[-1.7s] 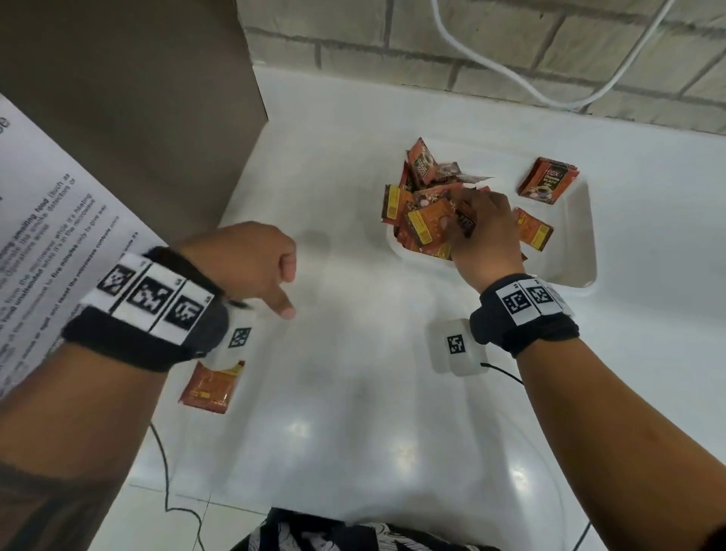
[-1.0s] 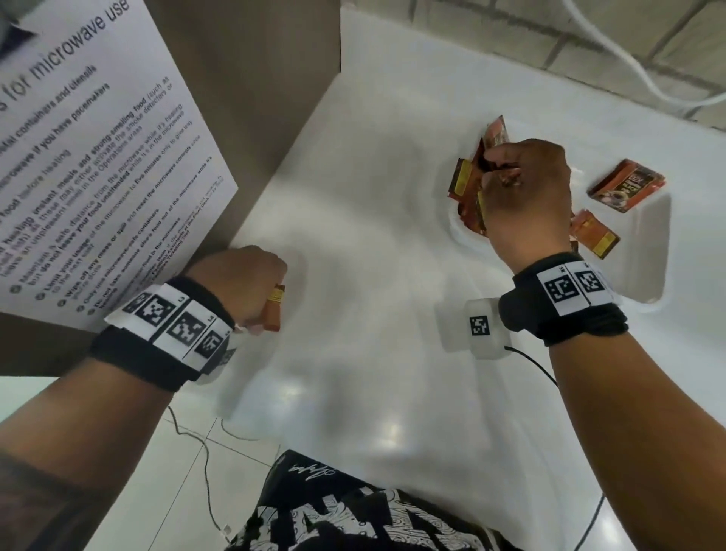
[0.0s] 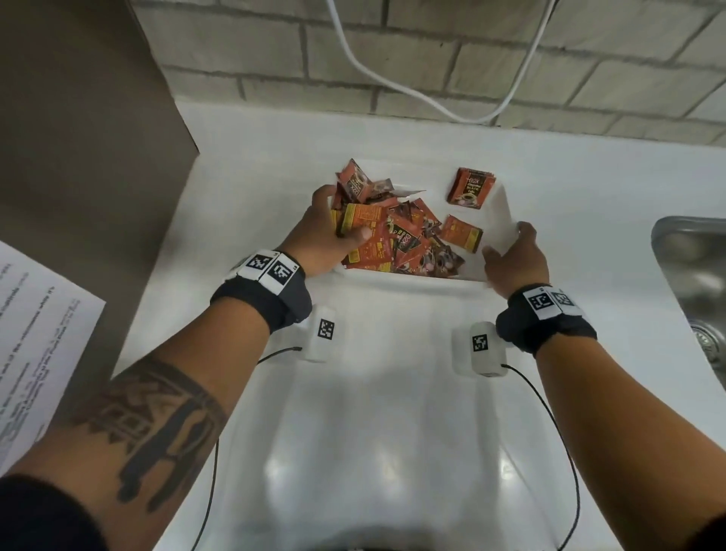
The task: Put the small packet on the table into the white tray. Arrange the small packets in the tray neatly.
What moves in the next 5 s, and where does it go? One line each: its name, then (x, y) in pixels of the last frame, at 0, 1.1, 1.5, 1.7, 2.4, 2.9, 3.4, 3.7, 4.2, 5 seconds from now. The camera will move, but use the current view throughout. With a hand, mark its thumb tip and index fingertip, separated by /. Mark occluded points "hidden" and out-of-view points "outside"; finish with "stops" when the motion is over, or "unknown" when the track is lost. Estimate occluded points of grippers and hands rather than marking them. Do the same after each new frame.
white plastic tray: (422, 231) (323, 263) stops
loose pile of orange packets: (399, 235) (291, 286) (297, 284) (285, 289) (279, 277) (268, 265) (286, 271) (288, 271) (280, 269) (292, 273)
left hand: (368, 227)/(334, 189) (260, 268)/(235, 220) (273, 267)/(251, 223) (279, 280)/(262, 227) (279, 266)/(262, 224) (294, 277)/(263, 217) (273, 269)/(252, 219) (289, 305)/(265, 229) (298, 315)/(267, 230) (296, 312)/(268, 232)
right hand: (490, 251)/(514, 230) (350, 277)/(373, 253) (348, 257)/(379, 250) (317, 251)/(345, 247) (316, 242)/(335, 232) (269, 225)/(280, 219) (368, 221)/(359, 231) (333, 268)/(335, 262) (292, 284)/(302, 271) (380, 242)/(377, 240)

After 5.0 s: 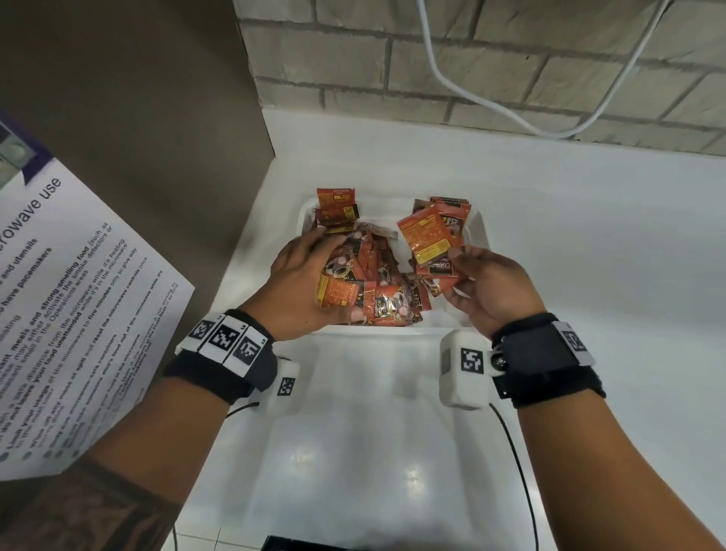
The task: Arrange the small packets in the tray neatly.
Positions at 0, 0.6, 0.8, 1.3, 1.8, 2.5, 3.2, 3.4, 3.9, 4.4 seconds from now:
loose pile of orange packets: (365, 276) (388, 297) stops
small bunch of orange packets: (432, 244) (413, 237) (418, 238) (405, 233) (395, 228) (388, 220) (390, 221) (397, 221) (396, 221) (417, 258)
left hand: (363, 314)/(341, 235) (411, 212)/(419, 211) (423, 226)/(428, 210) (410, 232)/(413, 204) (403, 232)/(404, 219) (402, 226)/(397, 214) (401, 218)/(395, 207) (410, 224)/(404, 209) (410, 209)/(403, 209) (436, 263)/(434, 253)
right hand: (449, 253)/(445, 250) (433, 241)/(423, 234) (426, 247)/(415, 234) (425, 236)/(432, 221) (431, 240)/(439, 229) (456, 232)/(441, 223) (451, 223)/(448, 209) (454, 222)/(444, 212) (411, 250)/(432, 232) (426, 223)/(444, 205)

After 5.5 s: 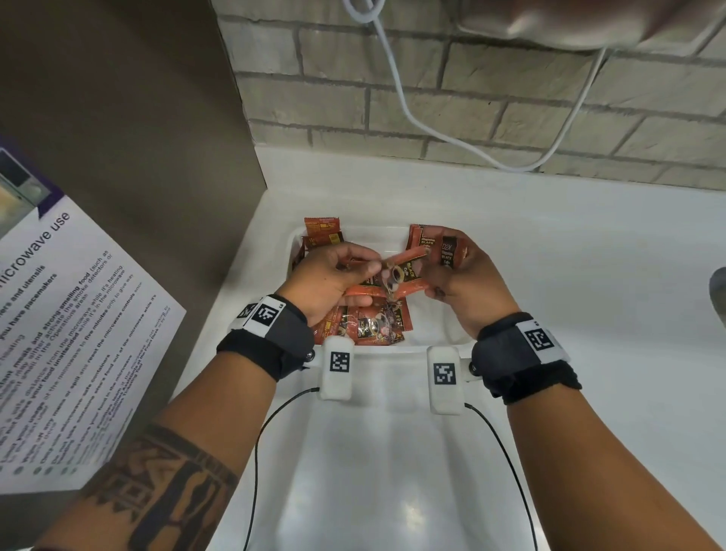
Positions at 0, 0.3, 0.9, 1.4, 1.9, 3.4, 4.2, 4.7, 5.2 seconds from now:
small bunch of orange packets: (411, 270) (423, 269) (431, 269) (423, 266) (416, 254) (416, 287) (431, 270) (415, 290) (426, 274)
left hand: (378, 264)/(380, 258) (394, 275)/(398, 274) (363, 246)/(381, 238) (375, 257)/(390, 223) (392, 266)/(388, 223) (418, 313)/(441, 240) (392, 281)/(394, 223) (376, 317)/(377, 311) (386, 277)/(390, 256)
right hand: (418, 264)/(422, 236) (414, 254)/(420, 225) (428, 255)/(422, 235) (385, 271)/(410, 251) (410, 256)/(416, 230) (400, 268)/(390, 249) (399, 271)/(404, 255) (382, 309)/(393, 297) (394, 286)/(397, 264)

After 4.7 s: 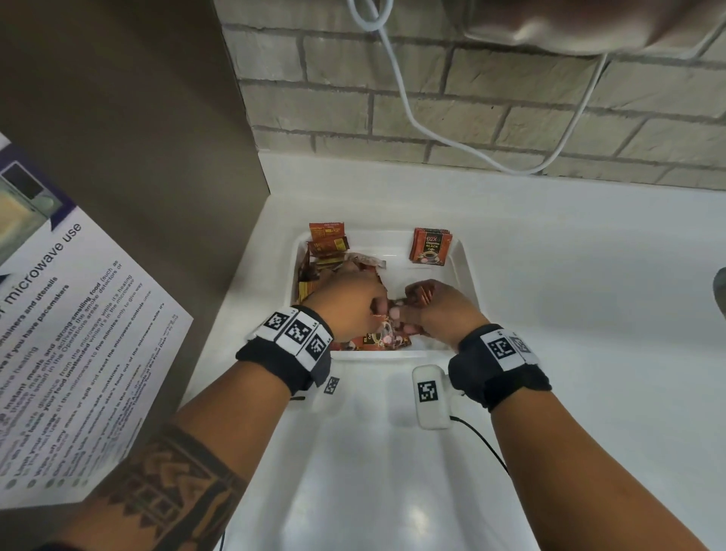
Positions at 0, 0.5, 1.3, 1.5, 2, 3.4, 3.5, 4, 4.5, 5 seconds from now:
small bunch of orange packets: (422, 294) (433, 278) (432, 288) (432, 291) (400, 299) (439, 290) (437, 286) (416, 262) (415, 268) (436, 261)
left hand: (384, 322)/(384, 316) (393, 281)/(397, 261) (363, 321)/(370, 313) (358, 313)/(371, 308) (391, 286)/(399, 290) (429, 313)/(460, 248) (428, 309)/(456, 241) (434, 255)/(447, 250) (443, 280)/(443, 250) (455, 293)/(451, 250)
right hand: (389, 314)/(400, 302) (401, 291)/(404, 269) (402, 291)/(406, 268) (401, 297)/(405, 280) (373, 316)/(372, 293) (431, 279)/(417, 272) (429, 277)/(419, 271) (411, 262)/(408, 255) (439, 256)/(435, 239) (455, 245)/(453, 226)

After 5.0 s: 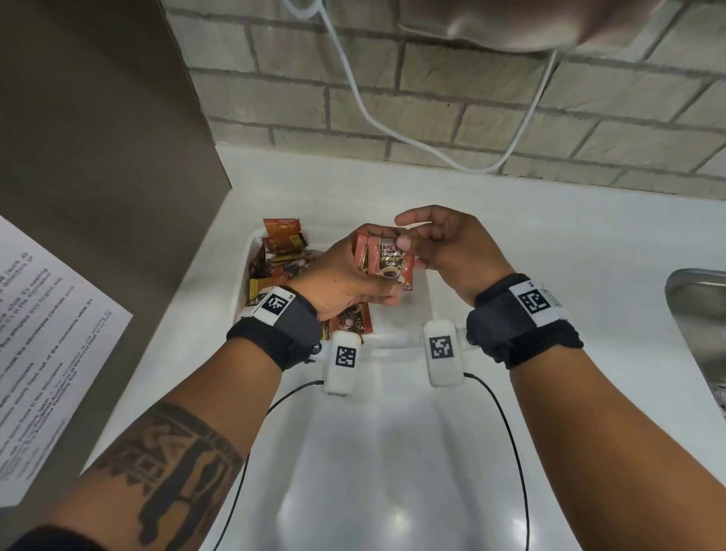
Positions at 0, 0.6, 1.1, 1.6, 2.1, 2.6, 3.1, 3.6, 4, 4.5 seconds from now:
small bunch of orange packets: (382, 259) (360, 300) (382, 288) (381, 285) (377, 261) (369, 268) (367, 250) (368, 300) (375, 292) (374, 294)
left hand: (399, 292)/(399, 248) (387, 289)/(379, 290) (407, 278)/(400, 285) (405, 274)/(400, 279) (401, 269)/(401, 261) (389, 279)/(386, 272) (397, 261)/(392, 248) (402, 280)/(388, 289) (403, 273)/(393, 282) (396, 281)/(396, 281)
right hand: (399, 243)/(398, 224) (416, 232)/(408, 236) (408, 236)/(401, 239) (405, 234)/(402, 227) (391, 251)/(397, 249) (408, 226)/(411, 228) (405, 224)/(405, 228) (411, 233)/(403, 240) (405, 236)/(401, 236) (408, 233)/(410, 231)

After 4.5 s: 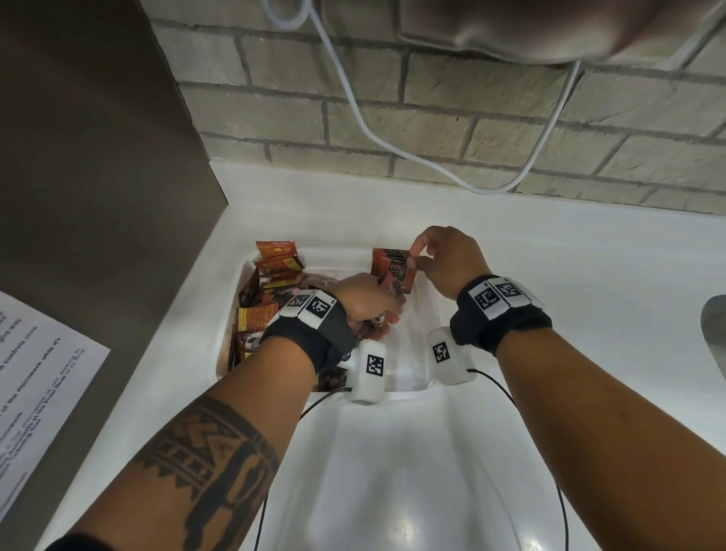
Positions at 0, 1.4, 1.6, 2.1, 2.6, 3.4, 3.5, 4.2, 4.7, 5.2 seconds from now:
small bunch of orange packets: (374, 325) (383, 323) (383, 321) (383, 324) (384, 287) (367, 330) (376, 331) (387, 329) (382, 323) (385, 282)
left hand: (398, 312)/(399, 311) (407, 311)/(402, 312) (409, 308)/(404, 310) (411, 310)/(405, 313) (411, 300)/(409, 289) (398, 314)/(393, 318) (410, 316)/(405, 321) (417, 314)/(407, 319) (407, 310)/(406, 309) (412, 308)/(415, 287)
right hand: (412, 258)/(414, 255) (415, 266)/(405, 271) (412, 261)/(406, 261) (409, 269)/(406, 261) (401, 277)/(406, 273) (413, 258)/(409, 260) (416, 263)/(406, 268) (413, 275)/(413, 259) (414, 269)/(418, 261) (410, 276)/(409, 273)

